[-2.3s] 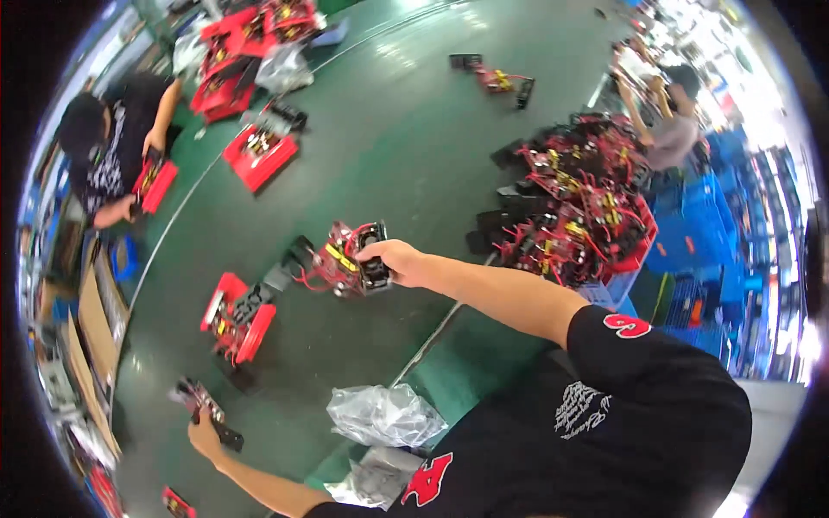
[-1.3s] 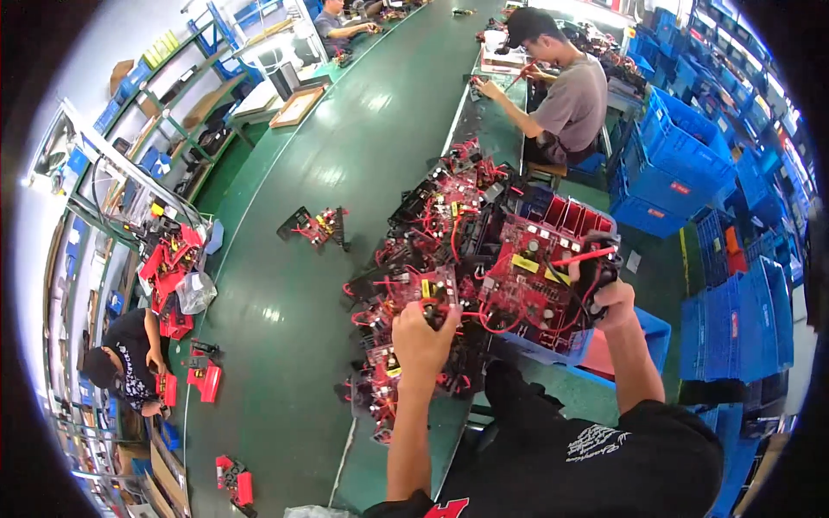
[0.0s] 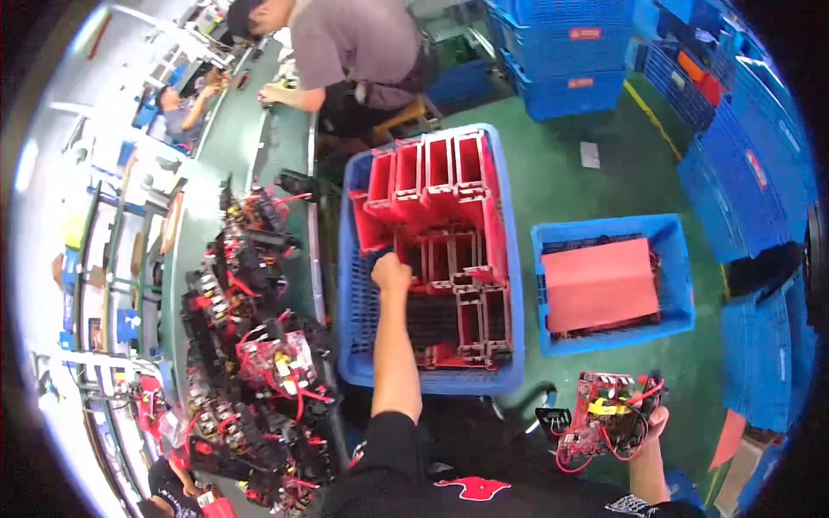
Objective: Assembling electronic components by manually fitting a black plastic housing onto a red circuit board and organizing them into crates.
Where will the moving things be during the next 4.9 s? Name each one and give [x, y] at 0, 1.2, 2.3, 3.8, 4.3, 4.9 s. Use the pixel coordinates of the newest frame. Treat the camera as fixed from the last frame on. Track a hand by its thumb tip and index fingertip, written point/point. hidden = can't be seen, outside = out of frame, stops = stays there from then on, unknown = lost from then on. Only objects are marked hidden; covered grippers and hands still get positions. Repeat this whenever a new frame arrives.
red circuit board with black end panels: [606, 412] [433, 498] [409, 516] outside outside outside
red metal housing shell: [378, 240] outside outside outside outside outside
left hand: [401, 261]/[398, 262] outside outside outside outside outside
right hand: [656, 417]/[642, 376] [452, 490]/[411, 472] [412, 511]/[379, 495] outside outside outside

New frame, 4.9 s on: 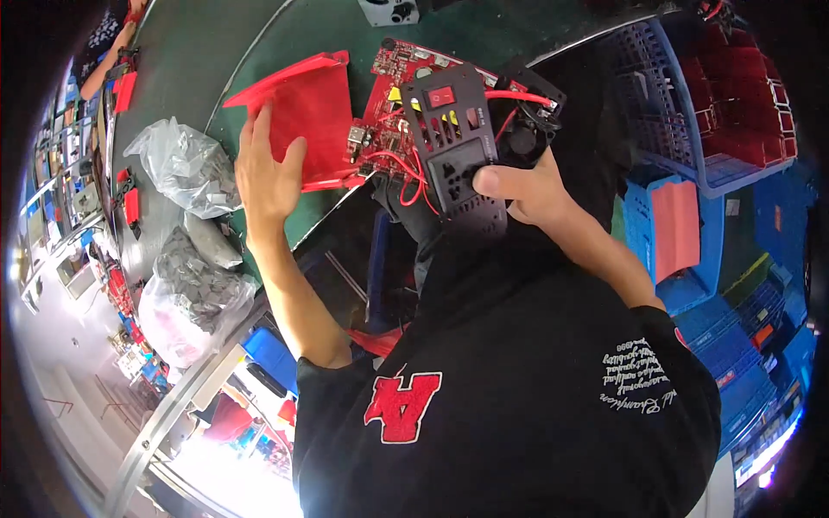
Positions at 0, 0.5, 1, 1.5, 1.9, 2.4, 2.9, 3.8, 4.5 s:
red circuit board with black end panels: [421, 117] [397, 138] [393, 70] [414, 64] [404, 69] [316, 89] [328, 144] [333, 143] [338, 121]
red metal housing shell: [303, 123] [309, 127] [314, 136] [305, 136] [308, 136] [307, 131] [282, 141] [263, 154] [245, 165]
left hand: [300, 136]/[268, 100] [308, 138]/[279, 99] [310, 151]/[285, 103] [306, 158]/[281, 104] [307, 161]/[282, 107] [297, 149]/[276, 108] [358, 190]/[327, 178] [360, 189]/[329, 169] [362, 169]/[348, 160]
right hand: [474, 182]/[462, 113] [462, 194]/[460, 131] [449, 218]/[439, 153] [446, 223]/[427, 159] [440, 226]/[424, 156] [407, 181]/[406, 130] [428, 170]/[429, 118] [421, 155]/[415, 107] [350, 50]/[358, 67]

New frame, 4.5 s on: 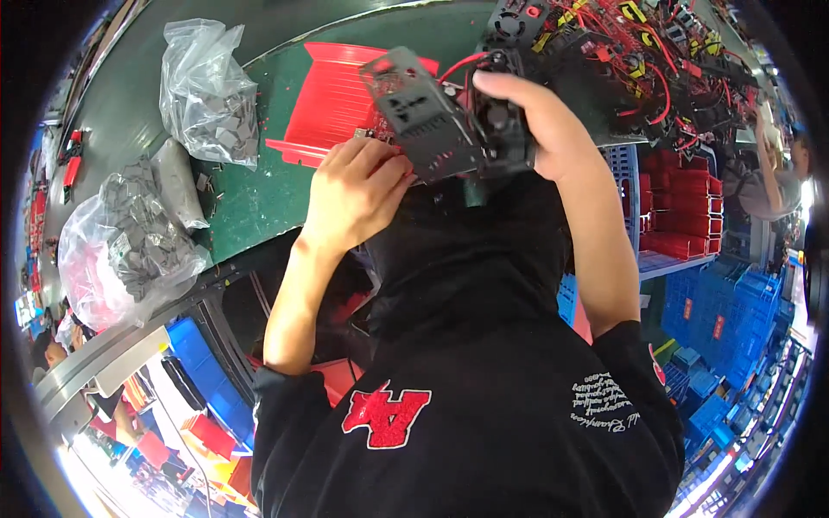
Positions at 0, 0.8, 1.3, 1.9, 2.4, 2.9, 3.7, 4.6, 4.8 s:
red circuit board with black end panels: [421, 123] [397, 114] [353, 84] [115, 103] stops
red metal housing shell: [343, 104] [341, 113] [342, 82] hidden hidden hidden hidden hidden hidden
red circuit board with black end panels: hidden outside outside outside outside [425, 126] [472, 168] [670, 250] [628, 289]
left hand: [406, 176]/[402, 161] [312, 136]/[265, 152] [338, 106]/[377, 117] outside outside [485, 185]/[466, 164] [420, 145]/[417, 109] [668, 240]/[654, 228] [675, 232]/[681, 226]
right hand: [483, 77]/[466, 92] [454, 82]/[440, 98] [404, 70]/[423, 62] [486, 137]/[496, 108] [466, 150]/[472, 121] [457, 149]/[465, 114] [475, 178]/[463, 167] [642, 299]/[642, 254] [644, 342]/[645, 319]

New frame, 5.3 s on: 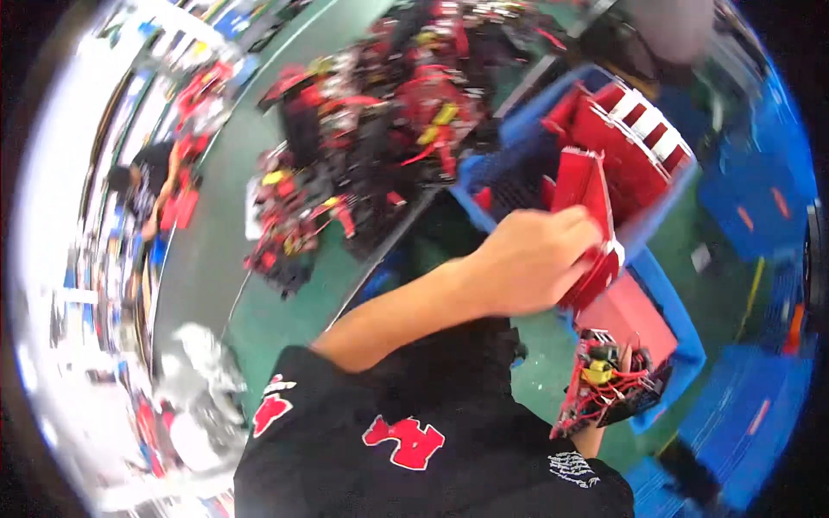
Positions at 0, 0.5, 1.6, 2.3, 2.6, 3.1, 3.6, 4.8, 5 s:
red circuit board with black end panels: [602, 378] [401, 345] [282, 355] [251, 395] [255, 396] [212, 391] [241, 369] [273, 352] [280, 348]
red metal housing shell: [586, 223] [261, 361] [283, 367] [277, 362] [277, 361] [264, 366] [279, 361] stops
left hand: [582, 268]/[586, 246] [294, 395]/[294, 391] [260, 378]/[258, 389] [257, 338]/[240, 334] [251, 332]/[241, 331] [235, 346]/[235, 340] [269, 357]/[263, 344] stops
right hand: [641, 322]/[614, 310] [526, 281]/[493, 262] [441, 344]/[416, 322] [397, 379]/[376, 340] [400, 384]/[386, 330] [359, 399]/[351, 345] [338, 386]/[330, 343] [327, 389]/[317, 351] [325, 388]/[310, 351]

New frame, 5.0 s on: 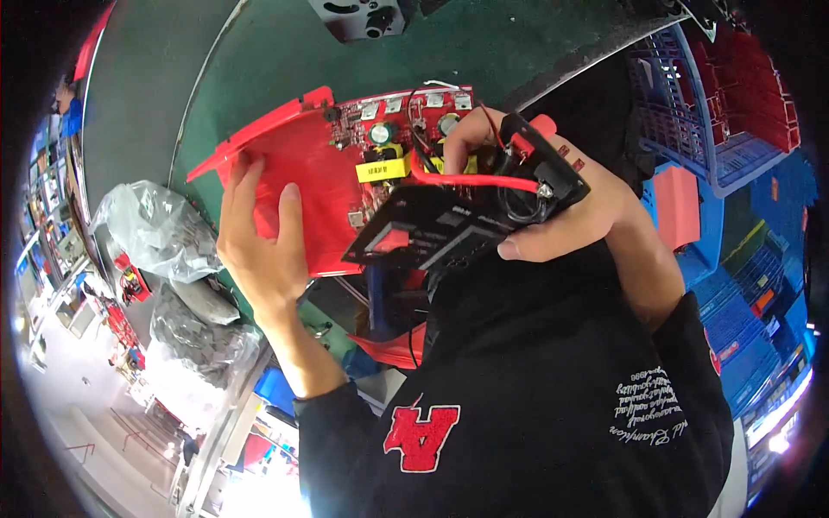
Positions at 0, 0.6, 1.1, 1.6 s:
red circuit board with black end panels: [408, 155] [403, 158] [324, 190] [293, 154]
red metal housing shell: [295, 188] [299, 196] [296, 188] [282, 162]
left hand: [290, 188]/[262, 160] [291, 194]/[268, 164] [245, 234]/[241, 217] [285, 201]/[323, 188]
right hand: [512, 255]/[455, 158] [515, 262]/[455, 185] [383, 228]/[368, 160] [420, 204]/[417, 111]

